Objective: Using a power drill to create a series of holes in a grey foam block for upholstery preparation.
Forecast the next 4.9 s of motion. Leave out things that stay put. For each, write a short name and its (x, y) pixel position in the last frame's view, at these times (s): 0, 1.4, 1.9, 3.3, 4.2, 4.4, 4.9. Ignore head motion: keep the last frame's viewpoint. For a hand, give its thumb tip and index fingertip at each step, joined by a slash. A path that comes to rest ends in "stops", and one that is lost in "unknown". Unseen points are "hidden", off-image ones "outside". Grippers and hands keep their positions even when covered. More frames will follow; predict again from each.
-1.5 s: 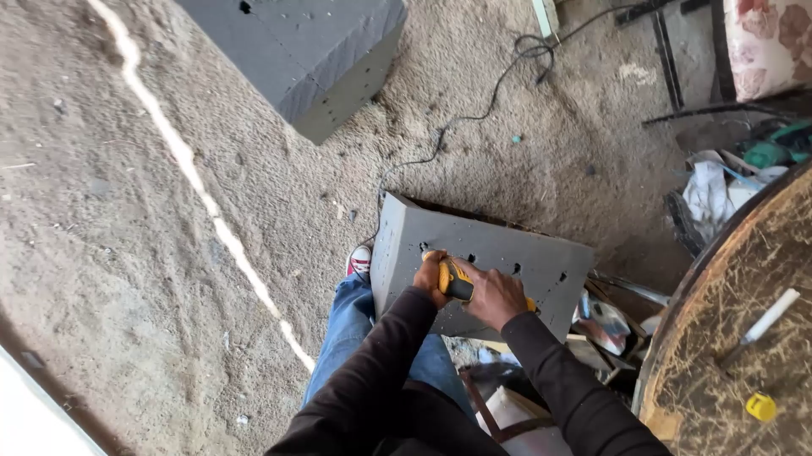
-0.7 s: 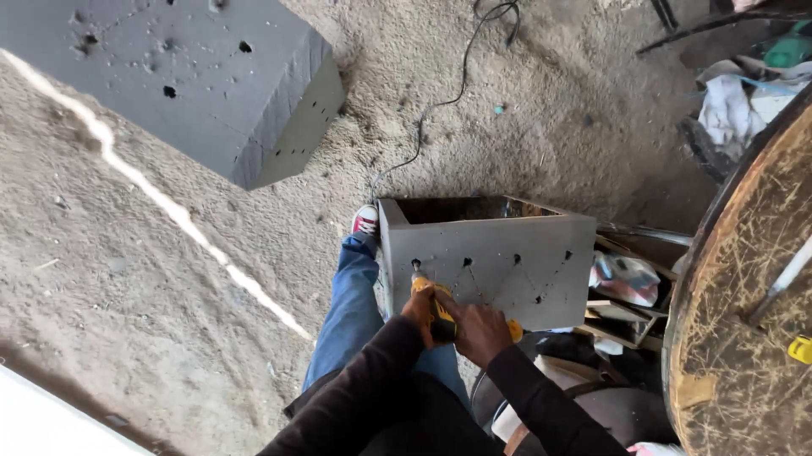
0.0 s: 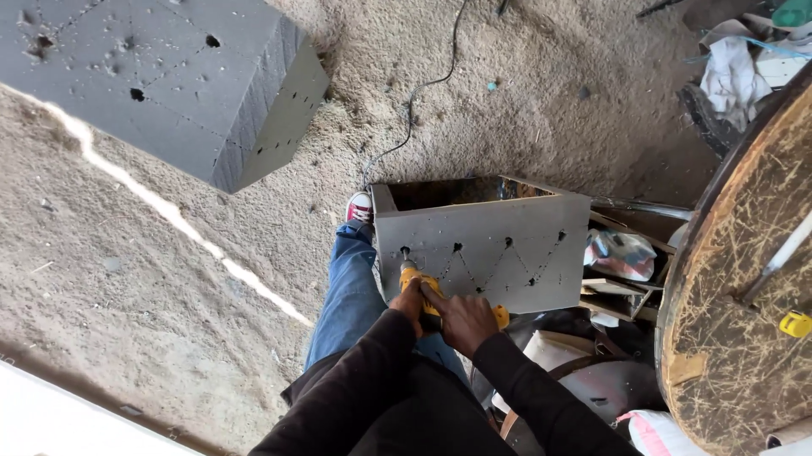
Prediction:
yellow corded power drill: (426, 294) (414, 279) (412, 277) (413, 273) (423, 265) (427, 271) (431, 291)
left hand: (426, 270)/(424, 295) (406, 262)/(411, 283) (402, 261)/(411, 282) (408, 255)/(408, 280) (418, 242)/(422, 267) (422, 247)/(424, 272) (436, 264)/(430, 291)
right hand: (450, 314)/(420, 277) (437, 301)/(407, 262) (433, 300)/(404, 260) (435, 295)/(406, 259) (435, 290)/(420, 255) (427, 302)/(421, 254) (451, 311)/(435, 290)

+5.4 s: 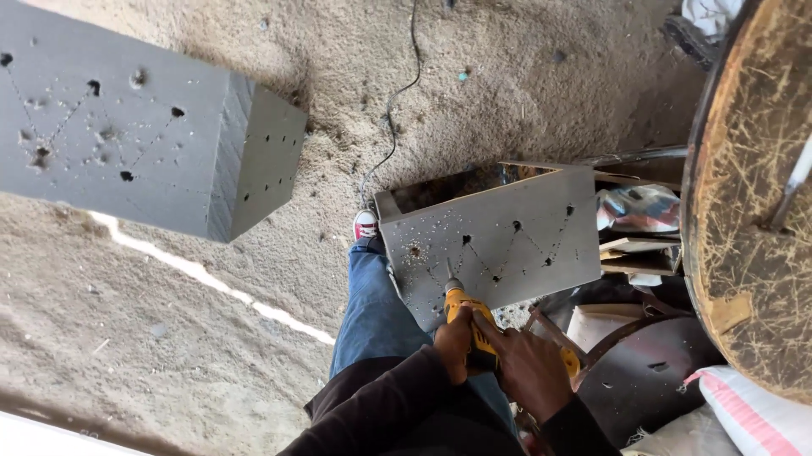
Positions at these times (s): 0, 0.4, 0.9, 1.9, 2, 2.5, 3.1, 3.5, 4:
yellow corded power drill: (475, 329) (517, 311) (522, 295) (510, 277) (511, 277) (510, 277) (515, 273) (513, 271) (513, 266)
left hand: (467, 303)/(477, 326) (514, 290)/(515, 307) (523, 269)/(510, 296) (506, 254)/(499, 277) (506, 253)/(498, 276) (514, 253)/(502, 275) (530, 246)/(507, 272) (525, 244)/(501, 271) (529, 242)/(514, 266)
right hand: (507, 356)/(476, 308) (536, 340)/(525, 293) (546, 328)/(525, 278) (535, 300)/(516, 258) (531, 299)/(517, 256) (532, 294)/(514, 254) (537, 292)/(513, 250) (539, 291)/(515, 247) (536, 288)/(508, 247)

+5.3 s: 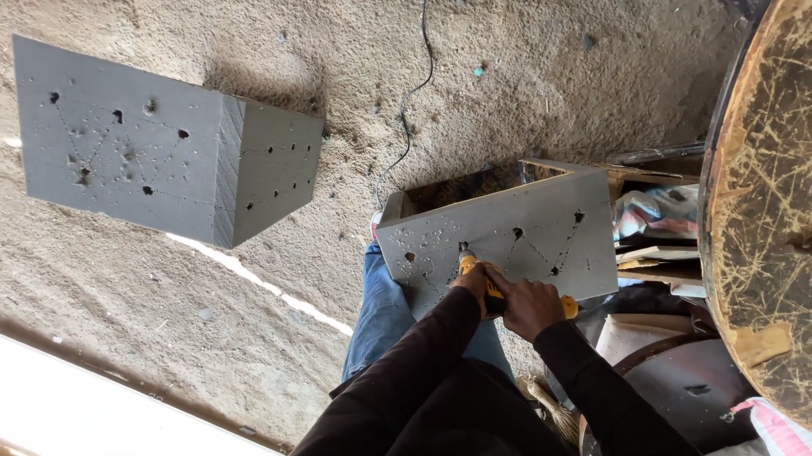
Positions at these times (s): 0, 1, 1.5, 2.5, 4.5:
yellow corded power drill: (485, 282) (476, 268) (480, 280) (557, 390) outside
left hand: (487, 257)/(476, 285) (479, 242)/(476, 271) (480, 257)/(477, 283) (543, 378)/(531, 380) (319, 303)/(325, 309)
right hand: (513, 305)/(487, 261) (487, 293)/(470, 254) (505, 301)/(475, 265) (552, 441)/(584, 393) outside

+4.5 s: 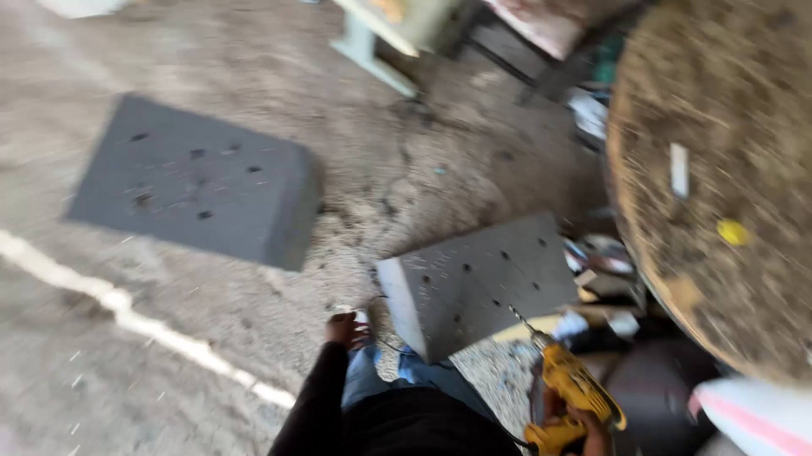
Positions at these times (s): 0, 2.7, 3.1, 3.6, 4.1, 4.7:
yellow corded power drill: (575, 386) hidden hidden hidden (441, 364) (497, 307)
grey foam-covered box with holes: (480, 285) (468, 299) stops
left hand: (355, 314)/(361, 320) (423, 341)/(402, 350) (378, 385)/(350, 403) (417, 200)/(394, 205) (423, 229)/(415, 234) (504, 293)/(496, 305)

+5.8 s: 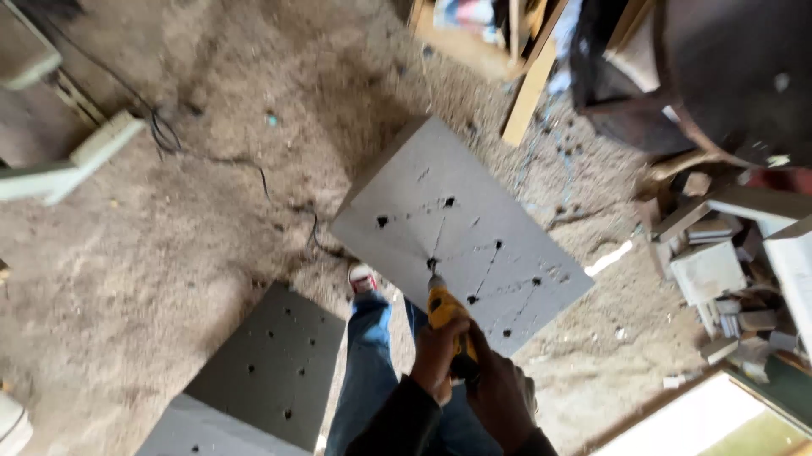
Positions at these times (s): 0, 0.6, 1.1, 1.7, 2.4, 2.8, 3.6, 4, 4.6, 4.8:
yellow corded power drill: (453, 329) (447, 315) (463, 308) (457, 323) stops
left hand: (467, 319)/(465, 320) (452, 305)/(419, 320) (474, 306)/(449, 323) (469, 321)/(445, 333) (467, 318)/(446, 332) (462, 310)/(444, 328) (459, 316)/(443, 335) stops
right hand: (474, 373)/(472, 317) (461, 366)/(455, 314) (492, 362)/(485, 311) (483, 369)/(475, 323) (484, 367)/(474, 321) (483, 359)/(465, 315) stops

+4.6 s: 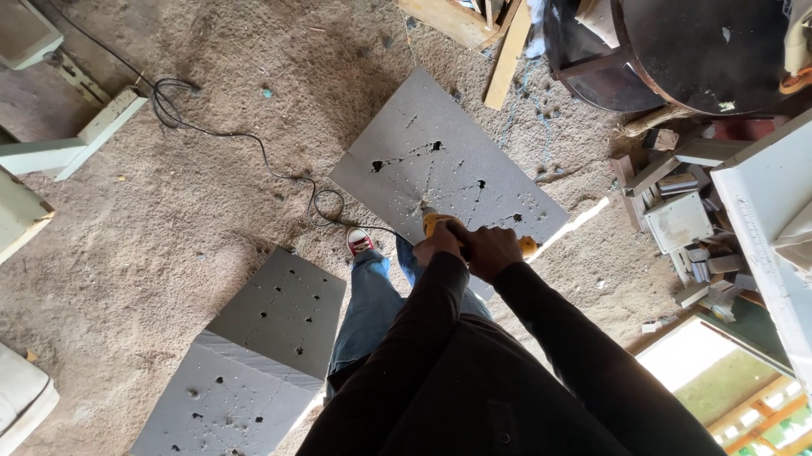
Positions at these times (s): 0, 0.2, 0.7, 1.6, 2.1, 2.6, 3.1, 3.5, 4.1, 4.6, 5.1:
yellow corded power drill: (440, 227) (443, 228) (444, 228) (436, 218) (445, 246) (507, 246) (522, 229) (522, 222) (530, 231) (511, 203) (485, 181)
left hand: (443, 220)/(433, 244) (443, 223)/(433, 244) (445, 221)/(431, 245) (435, 213)/(437, 223) (439, 237)/(444, 245) (506, 227)/(508, 240) (525, 212)/(521, 226) (526, 203)/(501, 224) (545, 204)/(523, 227) (516, 175)/(506, 196) (485, 154)/(477, 174)
right hand: (467, 254)/(447, 221) (469, 257)/(449, 221) (467, 256)/(447, 221) (457, 238)/(430, 214) (478, 268)/(447, 236) (539, 279)/(515, 230) (553, 261)/(533, 211) (554, 249)/(539, 204) (557, 268)/(540, 218) (536, 234)/(524, 185) (511, 217)/(501, 159)

